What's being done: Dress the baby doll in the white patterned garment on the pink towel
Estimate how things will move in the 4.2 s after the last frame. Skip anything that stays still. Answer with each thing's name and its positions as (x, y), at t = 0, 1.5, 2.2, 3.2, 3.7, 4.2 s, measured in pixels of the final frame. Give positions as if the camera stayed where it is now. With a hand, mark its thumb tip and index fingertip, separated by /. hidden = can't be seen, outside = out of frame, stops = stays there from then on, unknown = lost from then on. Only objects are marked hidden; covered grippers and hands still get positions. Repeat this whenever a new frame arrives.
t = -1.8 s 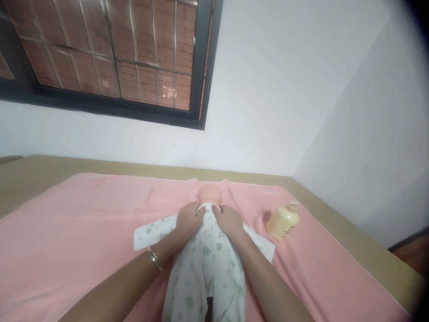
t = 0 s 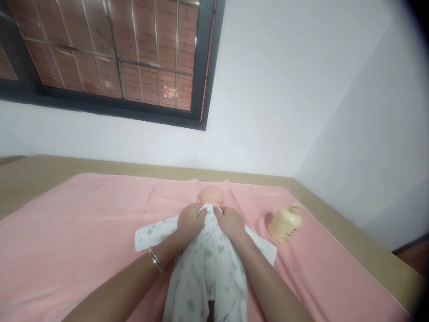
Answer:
right hand: (216, 206)/(219, 217) (217, 206)/(219, 218) (216, 206)/(219, 218) (216, 209)/(217, 196) (206, 231)/(204, 209) (208, 229)/(208, 206)

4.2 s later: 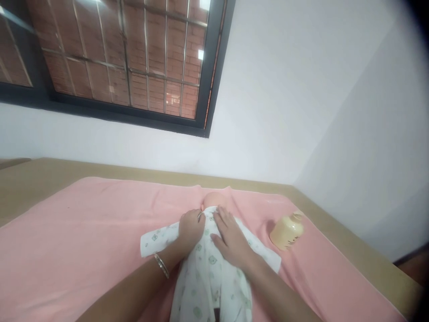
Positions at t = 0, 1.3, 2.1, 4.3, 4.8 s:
white patterned baby garment: (210, 258) (208, 255) (209, 248) stops
left hand: (201, 213)/(201, 221) (201, 212)/(201, 219) (270, 194)/(280, 204) unknown
right hand: (214, 235)/(214, 212) (216, 244)/(209, 226) (307, 209)/(303, 196) (224, 273)/(216, 215) (199, 311)/(210, 235)

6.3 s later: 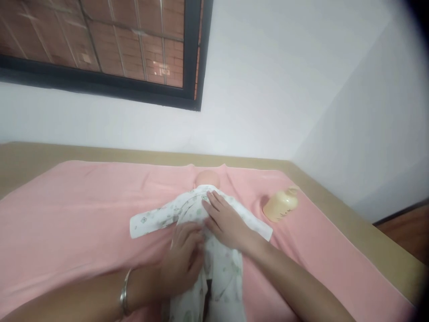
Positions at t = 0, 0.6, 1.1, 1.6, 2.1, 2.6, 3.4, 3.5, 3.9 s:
white patterned baby garment: (205, 234) (208, 241) (207, 236) (208, 235) (206, 237) (204, 234) (196, 218) (201, 219) (203, 226)
left hand: (203, 245)/(203, 250) (205, 250)/(212, 253) (206, 250)/(213, 256) (205, 251)/(212, 256) (205, 252)/(211, 258) (204, 253)/(211, 259) (194, 201)/(197, 201) (194, 194)/(196, 194) (200, 189)/(196, 195)
right hand: (208, 219)/(202, 200) (203, 216)/(196, 205) (206, 211)/(202, 195) (207, 208)/(205, 190) (203, 220)/(194, 205) (204, 213)/(199, 198) (204, 208)/(202, 207) unknown

